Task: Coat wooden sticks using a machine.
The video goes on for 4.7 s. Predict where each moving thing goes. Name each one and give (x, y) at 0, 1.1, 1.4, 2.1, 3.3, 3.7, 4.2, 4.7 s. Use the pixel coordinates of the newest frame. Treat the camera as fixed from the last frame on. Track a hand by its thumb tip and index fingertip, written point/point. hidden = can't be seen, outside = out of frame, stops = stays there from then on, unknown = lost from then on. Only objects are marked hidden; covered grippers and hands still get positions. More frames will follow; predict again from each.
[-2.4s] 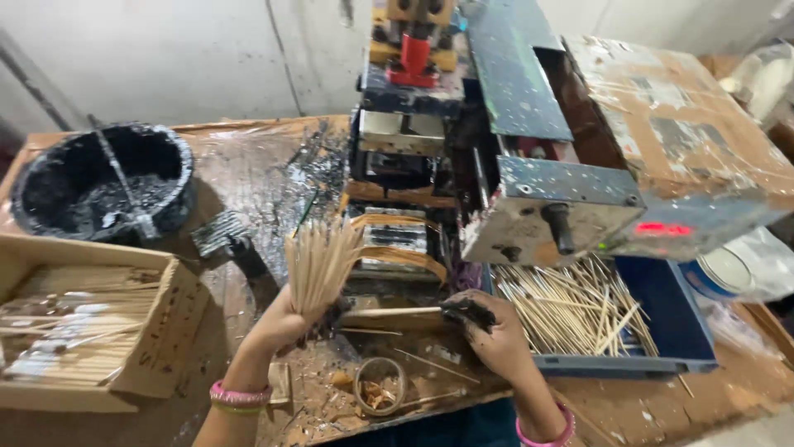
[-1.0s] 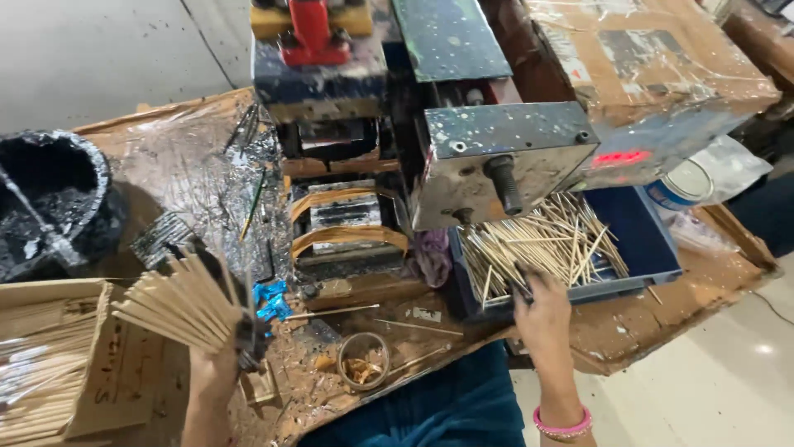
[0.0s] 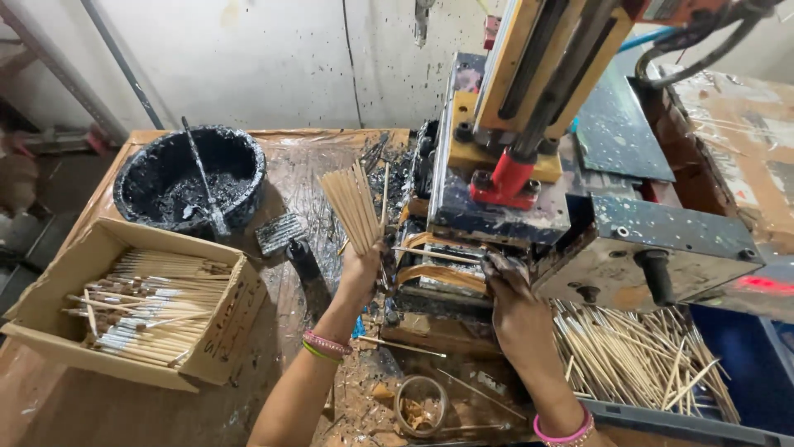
bundle of wooden sticks: (355, 214) (388, 363) (333, 249) (340, 213) (354, 197) (357, 206) (303, 278) (415, 321)
wooden stick: hidden (440, 365) (426, 298) (433, 254) hidden hidden hidden hidden
wooden stick: hidden hidden hidden hidden (425, 247) (425, 250) (501, 302) hidden
left hand: (378, 246)/(382, 241) (368, 372)/(375, 361) (354, 284)/(358, 283) (372, 244)/(374, 245) (366, 236)/(370, 241) (376, 239)/(381, 243) (330, 307)/(333, 307) (399, 356)/(407, 350)
right hand: (501, 291)/(486, 265) (494, 369)/(492, 351) (496, 322)/(481, 297) (491, 280)/(481, 267) (481, 281)/(459, 254) (494, 286)/(480, 261) (551, 354)/(554, 336) (511, 363)/(503, 353)

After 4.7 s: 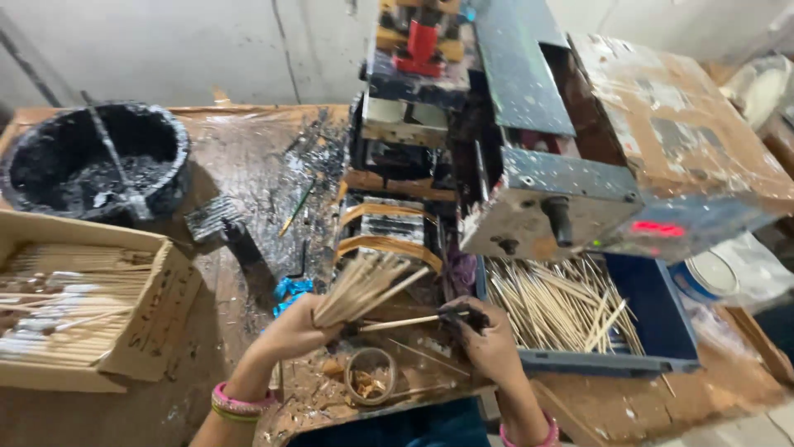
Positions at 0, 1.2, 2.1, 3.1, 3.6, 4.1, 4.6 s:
bundle of wooden sticks: (356, 292) (261, 239) (259, 168) (226, 275) (298, 257) (278, 168) (279, 178)
wooden stick: (403, 323) (384, 236) hidden hidden hidden hidden hidden
wooden stick: hidden hidden hidden hidden (375, 304) (358, 214) (356, 220)
left hand: (342, 327)/(350, 321) (289, 265)/(293, 262) (287, 204)/(291, 215) (269, 296)/(271, 295) (310, 296)/(319, 290) (309, 205)/(310, 209) (303, 211)/(309, 208)
right hand: (449, 321)/(441, 313) (438, 265)/(432, 252) (411, 234)/(389, 210) (510, 314)/(515, 300) (429, 305)/(424, 296) (413, 241)/(403, 222) (411, 235)/(404, 226)

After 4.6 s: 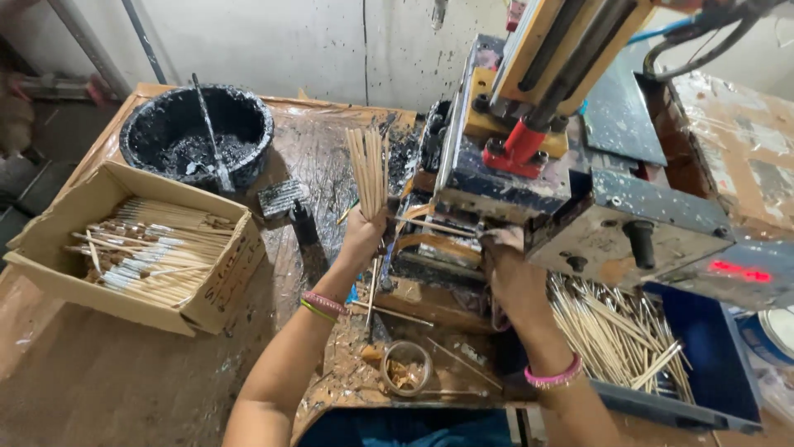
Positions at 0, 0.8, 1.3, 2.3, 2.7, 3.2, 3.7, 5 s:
bundle of wooden sticks: (370, 175) (342, 182) (364, 177) (370, 293) (304, 336) (316, 356) (357, 293) (360, 179)
wooden stick: hidden (434, 233) (445, 226) (460, 373) (449, 361) hidden hidden hidden
wooden stick: (393, 314) (393, 314) (393, 314) (393, 314) (393, 314) (381, 322) (451, 320) (439, 225)
left hand: (386, 209)/(391, 207) (378, 215)/(385, 202) (392, 214)/(402, 202) (366, 328)/(359, 315) (320, 362)/(321, 367) (326, 375)/(330, 356) (375, 318)/(378, 309) (385, 208)/(387, 207)
right hand: (492, 251)/(484, 240) (497, 274)/(480, 243) (501, 260)/(491, 230) (517, 400)/(505, 376) (485, 379)/(482, 358) (370, 324)/(368, 314) (487, 327)/(489, 318) (497, 259)/(487, 234)

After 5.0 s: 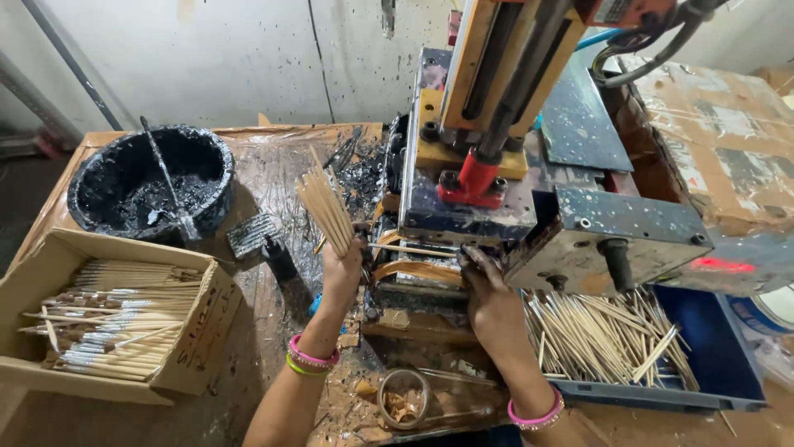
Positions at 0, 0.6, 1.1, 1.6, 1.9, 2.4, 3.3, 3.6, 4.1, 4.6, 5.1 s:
bundle of wooden sticks: (328, 214) (274, 287) (390, 339) (331, 203) (331, 206) (281, 284) (329, 202) (337, 205) (342, 343) (406, 371) (330, 203)
wooden stick: (416, 251) (506, 295) hidden hidden hidden hidden hidden hidden hidden hidden hidden
wooden stick: hidden hidden (447, 369) (412, 252) (404, 254) (509, 285) hidden hidden hidden hidden hidden
wooden stick: hidden hidden hidden hidden hidden hidden (405, 242) (408, 244) (444, 289) hidden hidden
wooden stick: hidden hidden hidden hidden hidden hidden hidden hidden hidden (458, 376) (407, 245)
left hand: (357, 240)/(360, 238) (306, 310)/(294, 296) (385, 374)/(398, 354) (358, 228)/(360, 239) (357, 228)/(360, 240) (301, 304)/(297, 292) (352, 231)/(355, 237) (356, 233)/(360, 240) (341, 365)/(340, 352) (388, 394)/(393, 379) (353, 238)/(356, 240)
right hand: (477, 281)/(464, 257) (555, 352)/(560, 339) (498, 371)/(489, 362) (478, 286)/(455, 258) (480, 288)/(465, 265) (554, 349)/(562, 335) (464, 272)/(448, 248) (462, 271)/(453, 252) (507, 328)/(509, 314) (488, 373)/(484, 360) (464, 272)/(450, 249)

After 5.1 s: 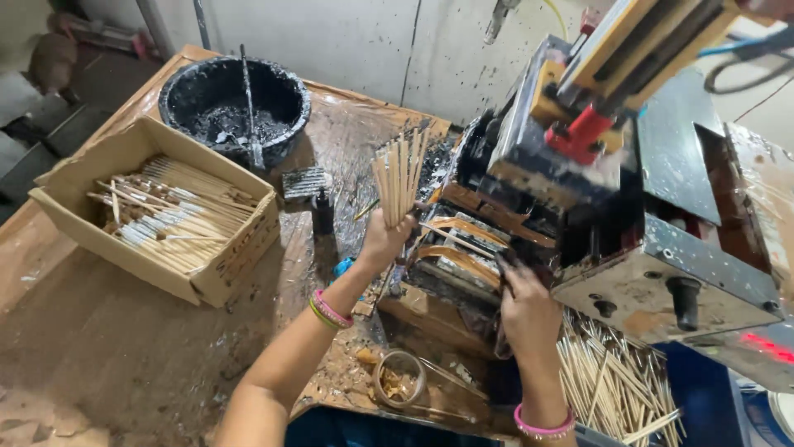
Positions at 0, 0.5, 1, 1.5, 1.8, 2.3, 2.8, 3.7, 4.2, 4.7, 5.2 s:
bundle of wooden sticks: (398, 180) (396, 191) (307, 256) (406, 258) (402, 171) (396, 187) (354, 282) (403, 174) (379, 180) (422, 349) (400, 175)
wooden stick: hidden hidden hidden (472, 325) (458, 232) (460, 243) hidden hidden hidden hidden hidden
wooden stick: hidden hidden hidden hidden hidden hidden hidden hidden hidden (464, 360) (452, 237)
left hand: (407, 219)/(409, 222) (412, 221)/(416, 222) (338, 286)/(340, 284) (403, 288)/(404, 293) (409, 210)/(408, 216) (409, 217)/(411, 225) (375, 314)/(380, 315) (416, 209)/(414, 212) (396, 210)/(397, 212) (397, 367)/(397, 370) (403, 212)/(401, 223)
right hand: (507, 282)/(501, 256) (514, 287)/(511, 270) (589, 394)/(603, 387) (512, 345)/(514, 331) (508, 276)/(493, 248) (508, 278)/(506, 265) (597, 427)/(608, 409) (493, 279)/(485, 255) (517, 278)/(513, 261) (517, 395)/(518, 377) (502, 284)/(489, 255)

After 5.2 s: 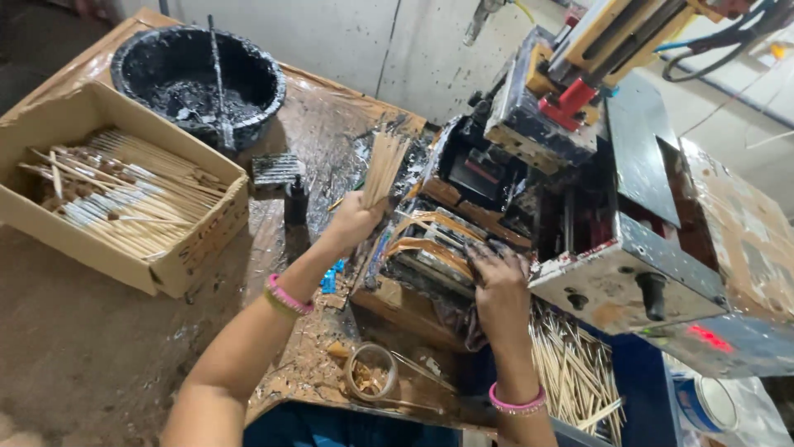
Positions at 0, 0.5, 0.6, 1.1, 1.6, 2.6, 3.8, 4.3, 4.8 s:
bundle of wooden sticks: (383, 169) (387, 176) (383, 178) (335, 343) (349, 251) (371, 189) (383, 170) (368, 184) (338, 271)
wooden stick: hidden hidden hidden hidden (425, 308) (462, 239) hidden hidden hidden
left hand: (385, 206)/(383, 218) (397, 206)/(396, 219) (393, 211)/(393, 223) (328, 376)/(333, 371) (361, 282)/(359, 295) (382, 223)/(380, 228) (391, 208)/(390, 216) (381, 218)/(381, 225) (347, 304)/(358, 308)
right hand: (482, 280)/(471, 250) (490, 270)/(487, 250) (489, 265)/(488, 251) (549, 410)/(562, 397) (483, 340)/(482, 322) (493, 277)/(492, 266) (482, 284)/(481, 265) (488, 269)/(490, 258) (549, 408)/(555, 394)

